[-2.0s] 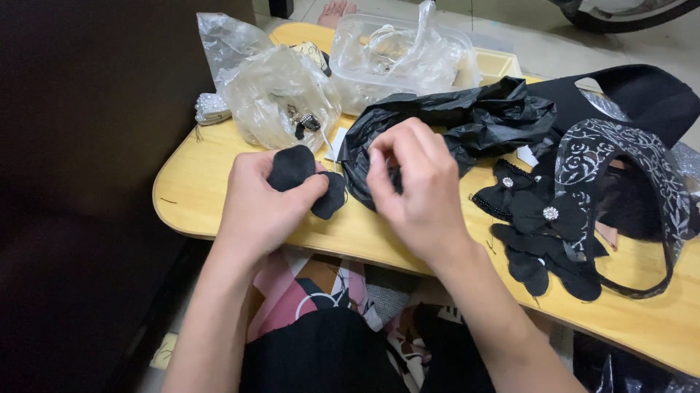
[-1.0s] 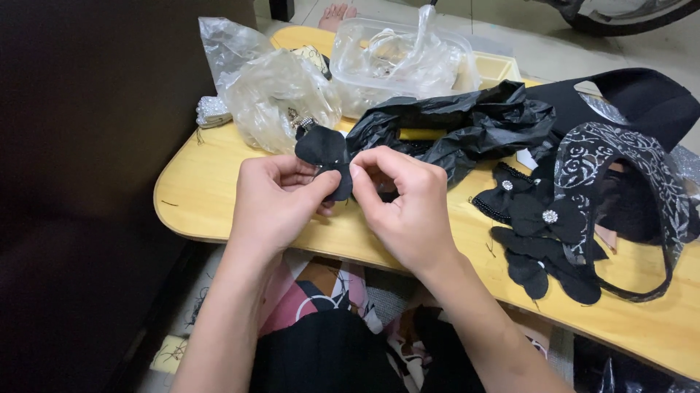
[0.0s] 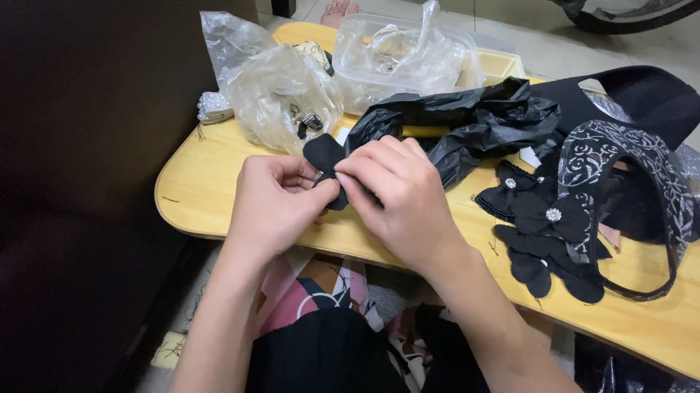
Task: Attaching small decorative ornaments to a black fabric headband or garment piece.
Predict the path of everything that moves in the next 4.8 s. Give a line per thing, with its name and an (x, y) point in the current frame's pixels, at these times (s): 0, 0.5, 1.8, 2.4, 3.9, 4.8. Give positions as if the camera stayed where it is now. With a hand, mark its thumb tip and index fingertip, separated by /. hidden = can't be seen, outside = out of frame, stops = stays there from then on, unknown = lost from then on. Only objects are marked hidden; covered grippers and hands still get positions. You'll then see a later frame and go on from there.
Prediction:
black fabric bow: (328, 170) (332, 170) (323, 187) (327, 191) stops
left hand: (329, 187)/(326, 188) (336, 186)/(333, 187) (326, 185)/(332, 192) (330, 191)/(335, 201) (336, 189)/(339, 187) (335, 198)/(340, 197)
right hand: (338, 167)/(335, 174) (356, 160)/(352, 169) (350, 164)/(349, 179) (346, 166)/(344, 180) (347, 165)/(339, 176) (355, 161)/(352, 176)

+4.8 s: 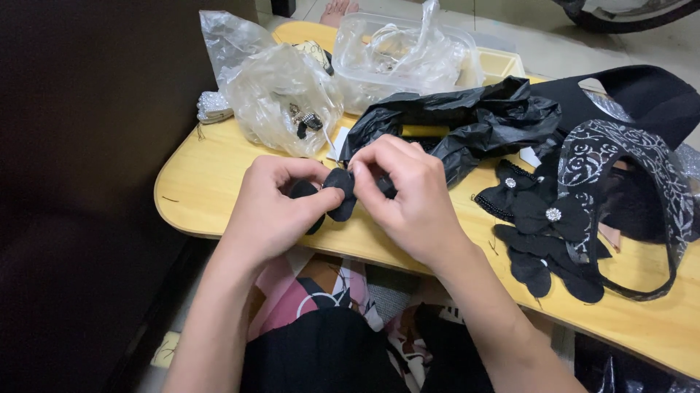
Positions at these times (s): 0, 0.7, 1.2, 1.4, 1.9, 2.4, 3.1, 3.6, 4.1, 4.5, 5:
black fabric bow: (328, 194) (314, 172) (302, 167) (306, 169) (328, 158) (334, 162) (330, 160) (326, 155) (320, 157) (310, 154) (318, 151)
left hand: (336, 198)/(340, 198) (336, 180)/(329, 181) (327, 176)/(322, 175) (329, 181)/(323, 181) (325, 180)/(316, 164) (327, 185)/(326, 168) (319, 185)/(317, 164) (337, 174)/(326, 160) (334, 178)/(316, 157) (329, 176)/(312, 155) (333, 175)/(318, 150)
right hand: (356, 161)/(352, 176) (346, 176)/(344, 184) (359, 160)/(350, 170) (340, 177)/(338, 188) (370, 160)/(361, 171) (351, 165)/(347, 172) (356, 171)/(349, 174) (353, 175)/(343, 181) (348, 175)/(340, 181) (377, 159)/(365, 162) (349, 169)/(344, 173)

